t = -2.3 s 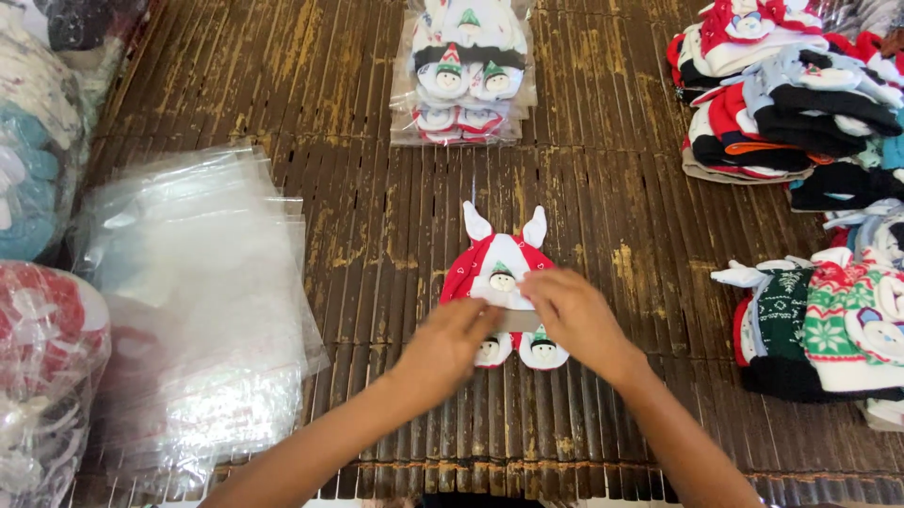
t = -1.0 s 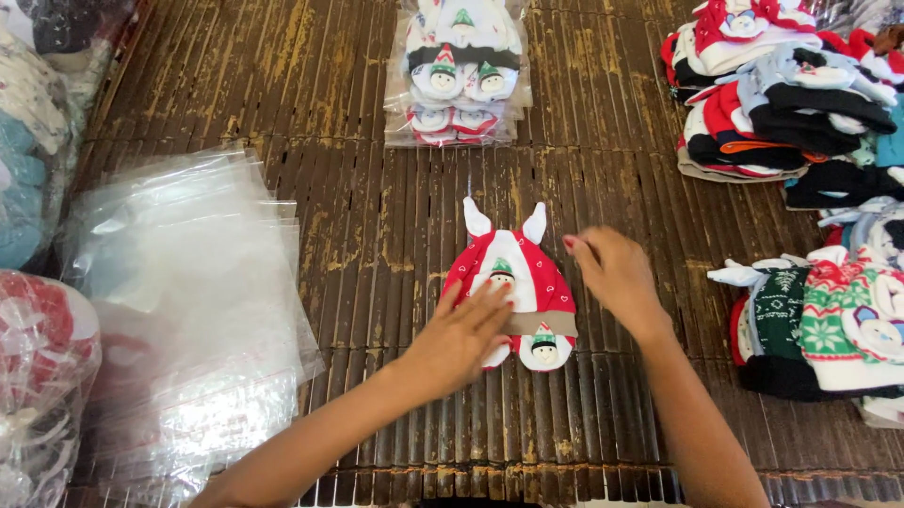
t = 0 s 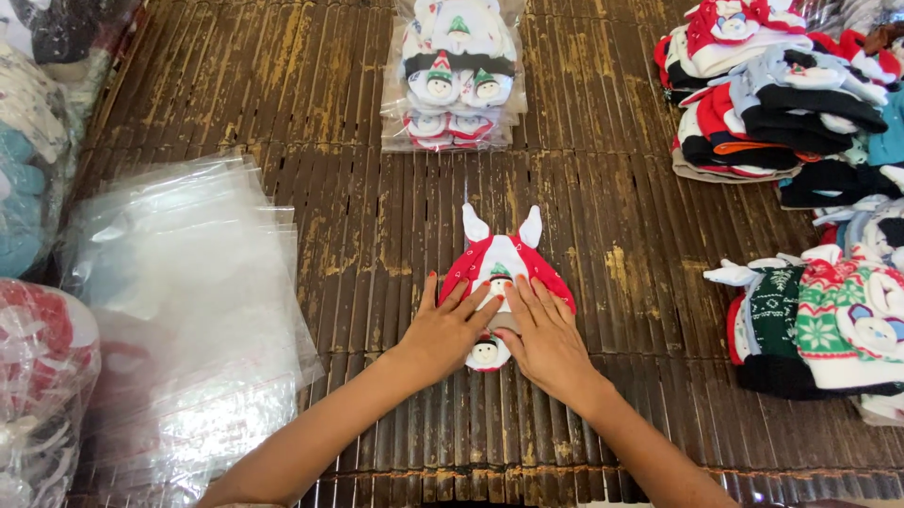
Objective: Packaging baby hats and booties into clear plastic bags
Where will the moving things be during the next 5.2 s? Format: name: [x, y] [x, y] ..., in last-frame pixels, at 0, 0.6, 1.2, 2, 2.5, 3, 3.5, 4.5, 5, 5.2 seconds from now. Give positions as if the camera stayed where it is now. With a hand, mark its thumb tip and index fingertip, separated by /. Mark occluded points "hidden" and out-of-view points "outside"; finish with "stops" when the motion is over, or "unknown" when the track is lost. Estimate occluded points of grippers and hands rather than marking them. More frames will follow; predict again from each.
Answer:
red and white baby hat and booties set: [506, 294] [508, 294] [508, 294] [508, 294] [508, 294] [517, 293] [506, 316] [508, 337] [513, 337] [517, 336]
clear plastic bag: [212, 327] [208, 327] [356, 233] [491, 246] [494, 228] [487, 224] [475, 217] [485, 220] stops
left hand: [478, 332]/[496, 299] [231, 347]/[206, 340] [440, 290]/[440, 292] [471, 288]/[480, 279] [503, 286]/[497, 276] [498, 286]/[498, 275] [480, 267]/[482, 263] [487, 280]/[498, 280] [499, 274]/[517, 263] [516, 279]/[530, 268]
right hand: [502, 333]/[508, 287] [496, 332]/[508, 286] [487, 363]/[498, 290] [564, 285]/[556, 286] [540, 290]/[561, 286] [520, 290]/[540, 289] [503, 316]/[521, 275] [528, 306]/[566, 275] [511, 320]/[504, 294] [493, 332]/[499, 307]

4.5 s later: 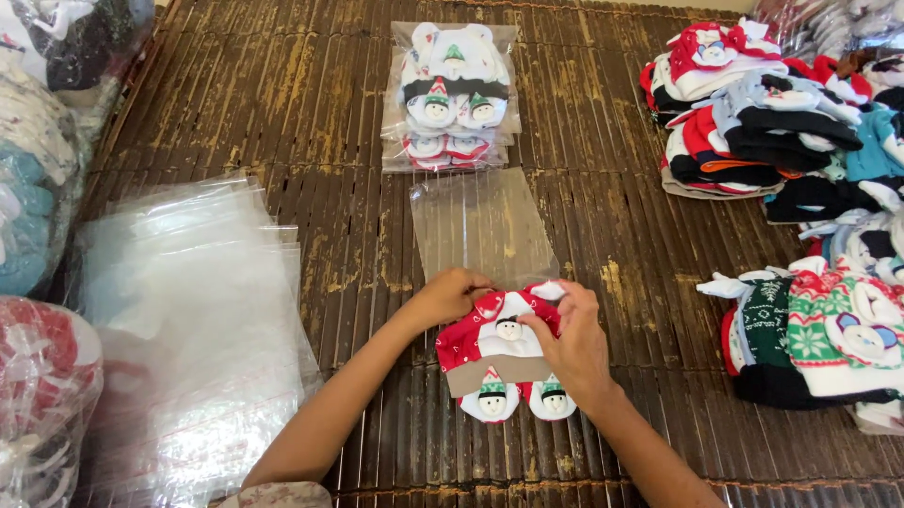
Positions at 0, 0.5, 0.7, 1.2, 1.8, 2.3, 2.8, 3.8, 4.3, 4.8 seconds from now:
red and white baby hat and booties set: [506, 347] [511, 347] [514, 346] [513, 345] [512, 340] [512, 337] [510, 332] [512, 334] [530, 307] [526, 307]
clear plastic bag: [482, 233] [484, 230] [486, 233] [482, 234] [487, 239] [490, 237] [489, 238] [493, 242] [498, 246] [492, 250]
left hand: [485, 292]/[495, 292] [496, 285]/[513, 275] [512, 290]/[526, 279] [507, 283]/[521, 267] [528, 306]/[548, 283] [532, 312]/[552, 293] [533, 307]/[553, 288] [517, 338]/[540, 289] [516, 330]/[553, 287] [510, 334]/[516, 286]
right hand: [525, 317]/[561, 286] [508, 331]/[501, 306] [491, 342]/[497, 318] [516, 318]/[529, 320] [490, 347]/[495, 312] [492, 338]/[498, 300] [492, 340]/[500, 297] [554, 364]/[568, 343] [566, 326]/[591, 307] [550, 356]/[556, 318]

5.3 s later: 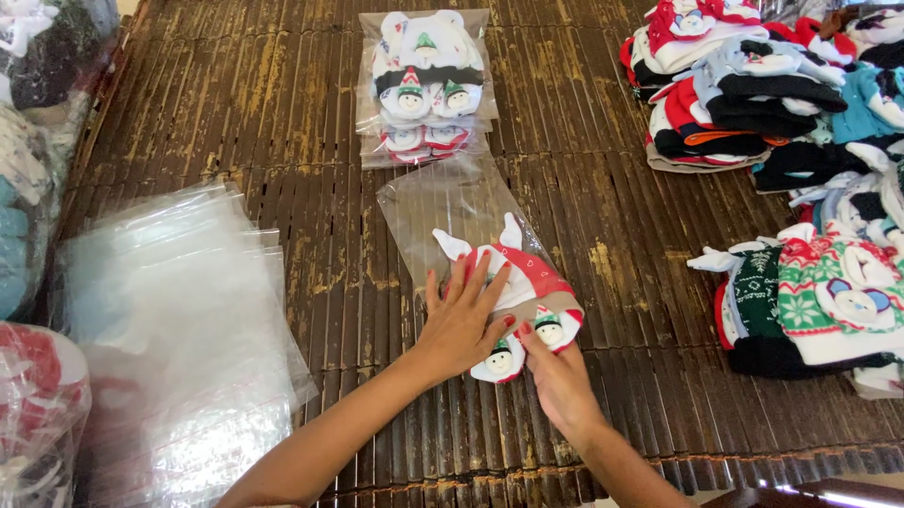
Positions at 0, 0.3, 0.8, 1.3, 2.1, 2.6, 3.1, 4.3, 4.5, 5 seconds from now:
red and white baby hat and booties set: [511, 296] [512, 299] [510, 305] [514, 295] [496, 292] [481, 276] [479, 270] [476, 251] stops
clear plastic bag: [473, 246] [471, 248] [464, 258] [488, 263] [490, 284] [480, 276] [479, 273] stops
left hand: [509, 319]/[503, 269] [513, 324]/[526, 283] [514, 325]/[526, 282] [519, 341]/[540, 292] [522, 363]/[533, 326] [509, 353]/[529, 314] [508, 340]/[527, 316] [435, 221]/[443, 202] [445, 233]/[451, 219] [445, 240]/[453, 225]
right hand: [527, 334]/[523, 313] [536, 332]/[525, 314] [538, 334]/[530, 313] [547, 322]/[540, 306] [525, 413]/[511, 393] [487, 347]/[493, 311] [450, 322]/[459, 277] [456, 300]/[454, 250] [444, 301]/[452, 262] [434, 315]/[446, 268]

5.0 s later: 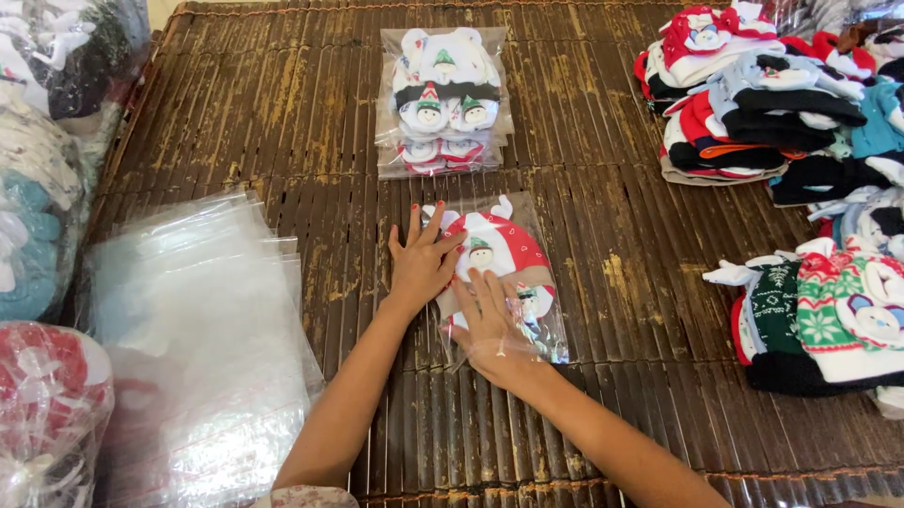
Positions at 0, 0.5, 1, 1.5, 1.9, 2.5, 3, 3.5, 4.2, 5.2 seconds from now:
red and white baby hat and booties set: [493, 265] [493, 264] [491, 264] [483, 254] [488, 252] [484, 256] [486, 256] [488, 244] [478, 252] [480, 255]
clear plastic bag: [493, 279] [496, 281] [492, 279] [485, 274] [490, 275] [489, 278] [492, 279] [491, 258] [478, 251] [479, 254]
left hand: [457, 251]/[465, 236] [556, 368]/[551, 328] [529, 355]/[567, 332] [546, 338]/[584, 313] [481, 259]/[496, 242] [437, 308]/[415, 263] [424, 311]/[421, 305] [420, 291]/[424, 287] [425, 312]/[422, 300] [433, 290]/[422, 259]
right hand: [445, 327]/[458, 280] [506, 327]/[492, 314] [471, 325]/[461, 292] [449, 308]/[458, 259] [475, 368]/[478, 305] [559, 280]/[558, 290] [563, 290]/[560, 299] [568, 271]/[563, 275] [552, 286]/[549, 278] [535, 280]/[543, 256]

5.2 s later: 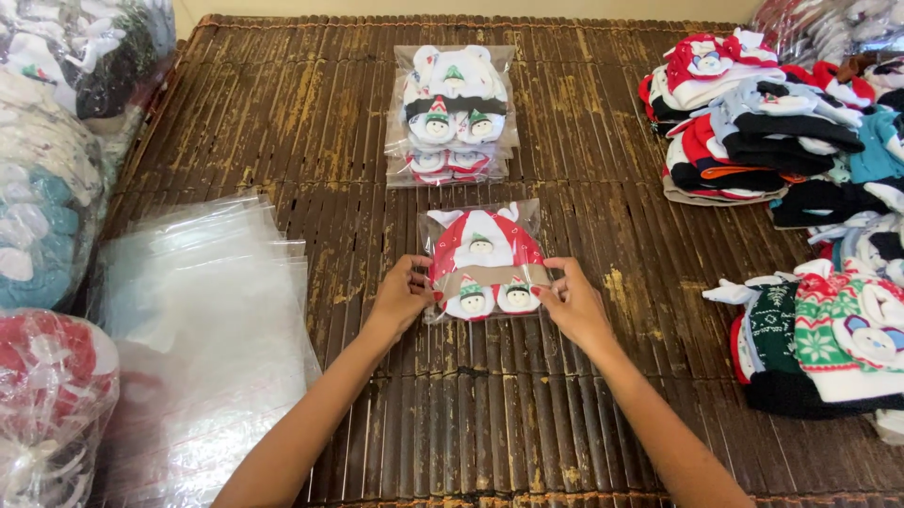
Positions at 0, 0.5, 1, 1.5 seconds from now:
red and white baby hat and booties set: [487, 262] [493, 264] [495, 268] [529, 228]
clear plastic bag: [486, 261] [491, 262] [494, 265] [529, 225]
left hand: [440, 295]/[430, 264] [454, 290]/[436, 265] [459, 305]/[441, 277] [475, 279]/[470, 230]
right hand: [540, 289]/[549, 266] [551, 304]/[565, 279] [552, 292]/[551, 284] [587, 275]/[592, 247]

